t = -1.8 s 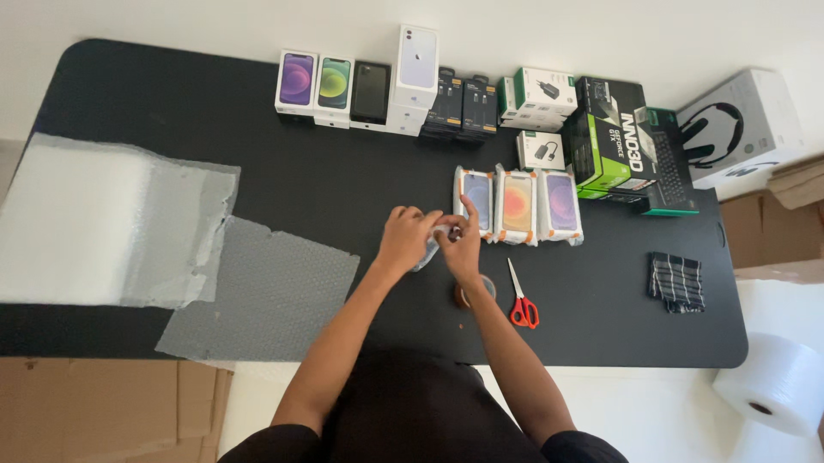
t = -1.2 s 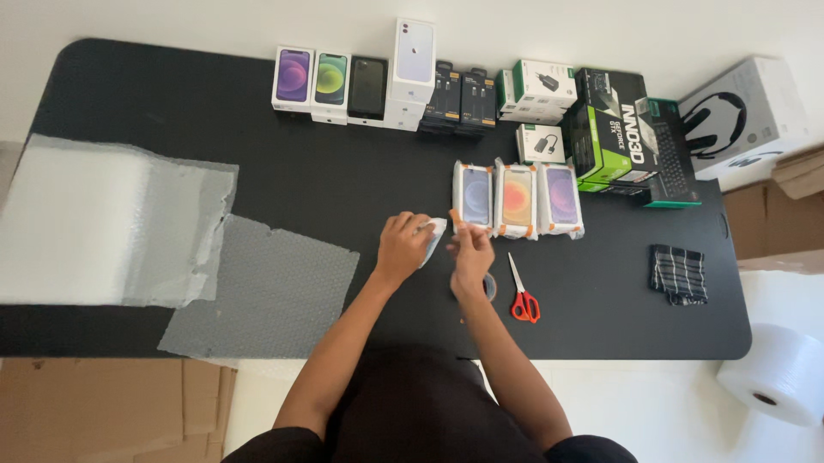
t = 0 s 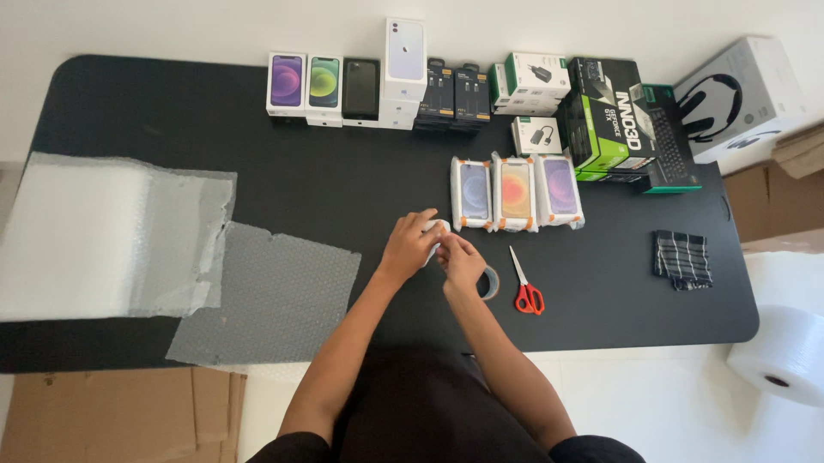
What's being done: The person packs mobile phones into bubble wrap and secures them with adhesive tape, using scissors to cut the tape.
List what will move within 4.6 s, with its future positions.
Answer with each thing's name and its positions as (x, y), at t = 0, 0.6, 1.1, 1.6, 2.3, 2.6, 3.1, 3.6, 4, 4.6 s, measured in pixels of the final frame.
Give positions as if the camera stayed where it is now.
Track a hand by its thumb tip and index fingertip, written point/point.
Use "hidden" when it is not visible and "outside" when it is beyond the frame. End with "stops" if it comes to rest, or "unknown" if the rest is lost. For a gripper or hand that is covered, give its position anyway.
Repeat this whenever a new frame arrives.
bubble-wrapped blue phone box: (433, 240) (429, 243) (428, 245) (427, 247) (419, 245) (416, 244) (404, 251) stops
roll of orange-brown tape: (483, 283) (483, 283) (483, 283) (483, 283) (483, 283) (483, 283) (479, 292) (489, 287) (477, 264) (513, 259)
strip of orange tape: (439, 231) (437, 231) (438, 233) (437, 236) (435, 234) (438, 222) (417, 218) (417, 220) hidden hidden
left hand: (440, 234)/(441, 225) (430, 240)/(439, 223) (432, 237)/(436, 227) (431, 234)/(437, 230) (425, 232)/(412, 214) (415, 244)/(401, 231) (393, 241)/(386, 242) (473, 274)/(459, 257) (451, 255)/(451, 240) (470, 242)/(465, 227)
right hand: (443, 237)/(448, 235) (440, 237)/(450, 238) (440, 241)/(452, 231) (437, 243)/(449, 238) (432, 244)/(430, 227) (433, 231)/(432, 206) (479, 277)/(490, 263) (494, 286)/(498, 264) (504, 275)/(514, 244) (503, 265)/(509, 252)

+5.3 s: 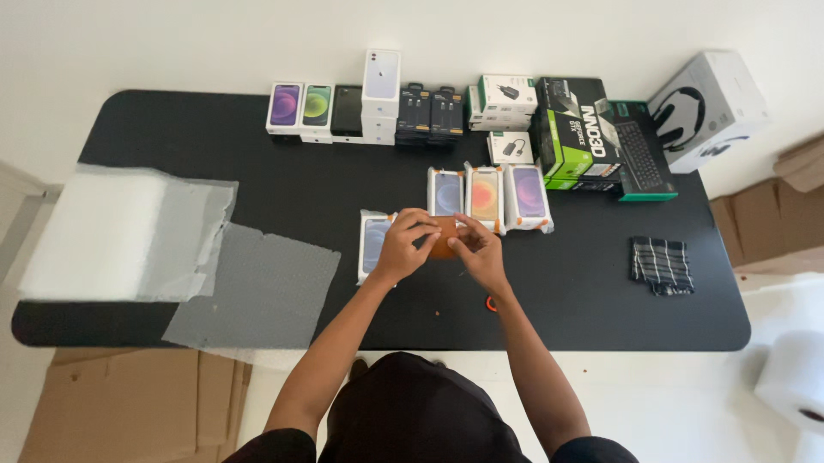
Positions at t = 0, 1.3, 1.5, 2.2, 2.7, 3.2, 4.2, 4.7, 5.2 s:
roll of orange-brown tape: (442, 237) (453, 250) (454, 253) (474, 264) (464, 268) (434, 272) (427, 272) (433, 280) (444, 301)
red-handled scissors: (491, 304) (491, 304) (491, 304) (491, 304) (493, 280) (495, 258) (475, 259) (498, 256) (486, 283)
left hand: (442, 232)/(441, 231) (455, 230)/(455, 228) (457, 232)/(456, 228) (479, 271)/(476, 241) (466, 271)/(463, 240) (435, 272)/(438, 244) (428, 270)/(436, 242) (436, 282)/(439, 230) (453, 298)/(466, 263)
right hand: (447, 238)/(454, 213) (454, 247)/(471, 214) (453, 249)/(469, 217) (483, 253)/(497, 228) (489, 296)/(500, 289) (499, 277)/(495, 257) (478, 280)/(477, 260) (503, 273)/(500, 260) (490, 299)/(495, 290)

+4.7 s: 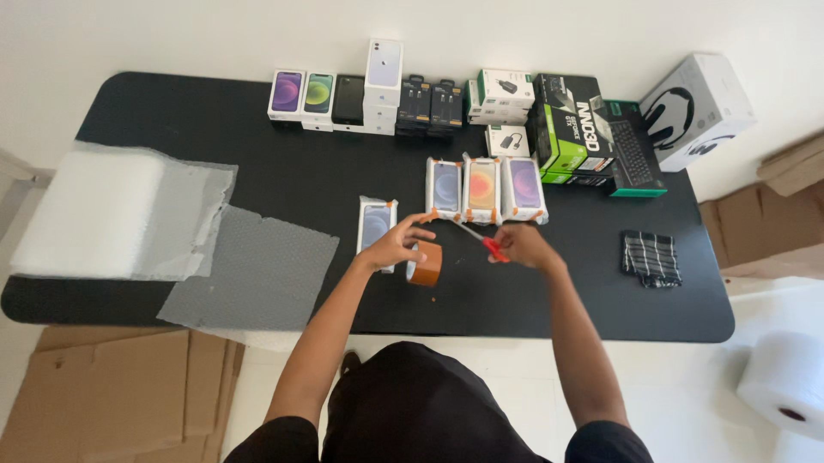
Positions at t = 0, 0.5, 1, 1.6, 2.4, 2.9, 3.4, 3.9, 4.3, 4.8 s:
bubble-wrapped blue phone box: (376, 229) (376, 229) (376, 229) (379, 238) (359, 224) (360, 218) (358, 219) (353, 212) (350, 209) (358, 210)
roll of orange-brown tape: (425, 264) (434, 289) (433, 279) stops
red-handled scissors: (488, 243) (477, 274) stops
strip of orange tape: (427, 217) (437, 224) (446, 231) (442, 216) (407, 203) (411, 182) (407, 190) (402, 179) (394, 198) (375, 220)
left hand: (428, 266)/(432, 216) (443, 287)/(457, 253) (437, 252)/(448, 226) (367, 242)/(359, 225) (360, 215)/(360, 202) (362, 217)/(367, 207) (356, 215)/(362, 210) (357, 224)/(358, 214) (364, 224)/(365, 222) (364, 225)/(365, 224)
right hand: (493, 261)/(490, 249) (479, 290)/(485, 282) (459, 227)/(455, 225) (435, 220)/(439, 214) (386, 234)/(410, 205) (390, 194)/(415, 189) (384, 203)/(411, 196) (371, 205)/(406, 183) (397, 206)/(400, 205) (381, 220)/(382, 226)

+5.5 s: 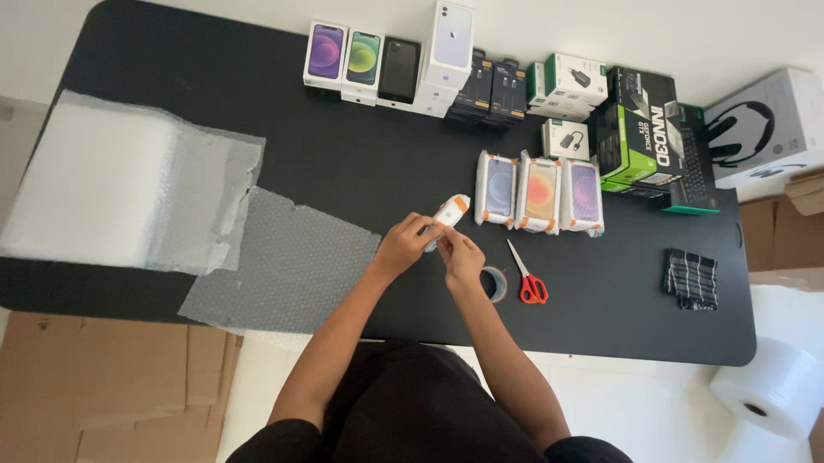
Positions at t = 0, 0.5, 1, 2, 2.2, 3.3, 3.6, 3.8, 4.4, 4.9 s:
bubble-wrapped blue phone box: (444, 221) (442, 220) (424, 222) (426, 224) (424, 224) (450, 242) (450, 239) (462, 217) (433, 223) (433, 223)
roll of orange-brown tape: (489, 284) (489, 284) (489, 284) (489, 284) (489, 284) (489, 284) (489, 284) (489, 284) (491, 271) (493, 239)
strip of orange tape: (435, 225) (430, 228) (402, 205) (407, 195) (406, 196) hidden hidden hidden hidden hidden
left hand: (435, 231)/(440, 231) (436, 234)/(438, 229) (403, 202)/(407, 200) (430, 270)/(412, 236) (423, 263)/(418, 238) (458, 228)/(457, 217) (455, 221)/(456, 215) (455, 212)/(457, 207) (489, 264)/(476, 247) (463, 229)/(460, 214)
right hand: (447, 228)/(445, 231) (442, 228)/(441, 230) (426, 242)/(455, 223) (454, 256)/(457, 244) (451, 268)/(453, 241) (467, 229)/(465, 211) (467, 223)/(465, 211) (486, 216)/(489, 197) (499, 264)/(497, 248) (509, 259)/(523, 214)

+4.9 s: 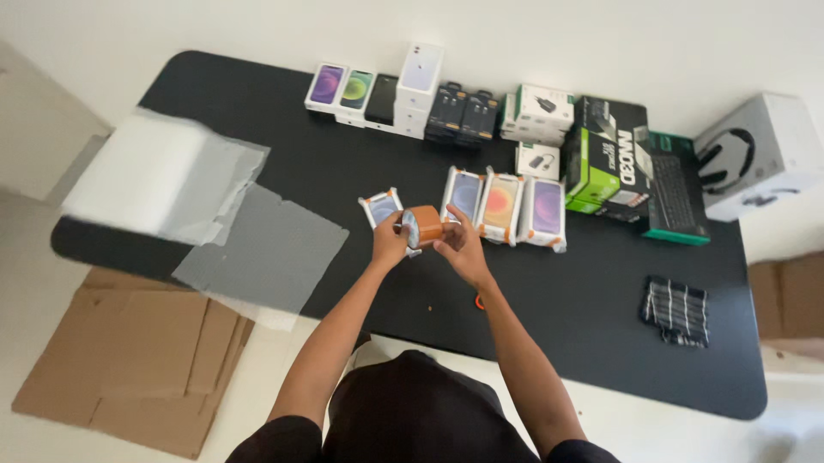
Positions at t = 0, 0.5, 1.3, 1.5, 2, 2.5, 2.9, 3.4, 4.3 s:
roll of orange-brown tape: (422, 226) (411, 210) (424, 210) (434, 209) (449, 217) (459, 225) (460, 247) (437, 250) (425, 242)
red-handled scissors: (479, 300) (479, 300) (479, 300) (479, 300) (479, 300) (479, 300) (479, 285) (475, 275) (480, 243)
left hand: (407, 223)/(407, 211) (396, 207)/(398, 191) (429, 188)/(426, 191) (435, 195)/(414, 142) (455, 191)/(459, 191) (471, 205)/(474, 194) (465, 247)/(470, 221) (448, 253)/(449, 221) (433, 251)/(446, 221)
right hand: (431, 243)/(447, 203) (419, 218)/(420, 208) (432, 193)/(434, 180) (447, 200)/(448, 192) (441, 208)/(459, 188) (459, 217)/(488, 188) (483, 275)/(488, 274) (477, 291)/(487, 282) (480, 263)/(481, 246)

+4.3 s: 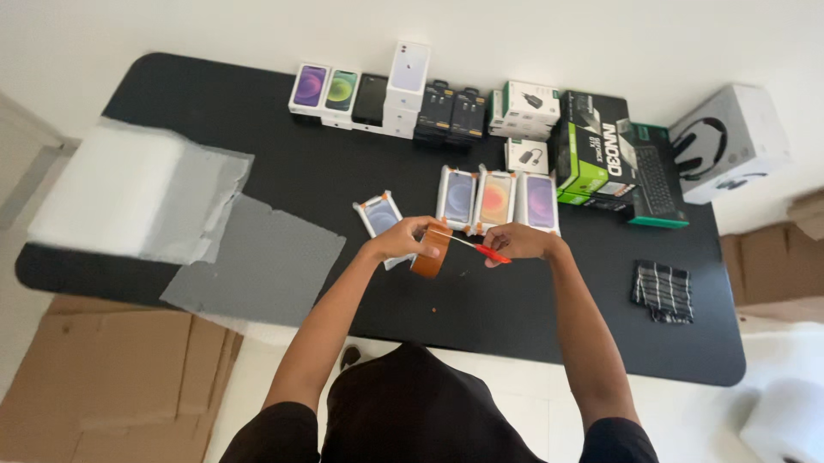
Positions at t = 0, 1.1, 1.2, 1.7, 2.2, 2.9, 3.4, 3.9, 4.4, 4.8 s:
bubble-wrapped blue phone box: (384, 224) (384, 224) (384, 224) (384, 224) (384, 224) (379, 231) (384, 223) (389, 232) (400, 230) (398, 229)
roll of orange-brown tape: (430, 252) (430, 260) (428, 267) (433, 299) (425, 290) stops
red-handled scissors: (484, 250) (481, 253) (490, 252) (471, 278) stops
strip of orange tape: hidden (441, 221) (438, 224) (439, 236) (440, 247) (432, 237) (419, 203) (415, 182) (422, 201) (413, 217)
left hand: (439, 261)/(448, 229) (444, 271)/(450, 223) (442, 275)/(442, 225) (449, 300)/(457, 260) (433, 272)/(448, 242) (391, 253)/(382, 239) (392, 252)/(374, 222) (380, 241)/(373, 218) (396, 225)/(398, 222) (395, 220)/(397, 215)
right hand: (485, 269)/(483, 252) (487, 270)/(483, 256) (493, 270)/(491, 258) (474, 293)/(480, 286) (466, 253)/(466, 247) (440, 241)/(440, 241) (423, 233)/(420, 208) (399, 230)/(417, 187) (424, 215)/(429, 207) (416, 226)/(416, 223)

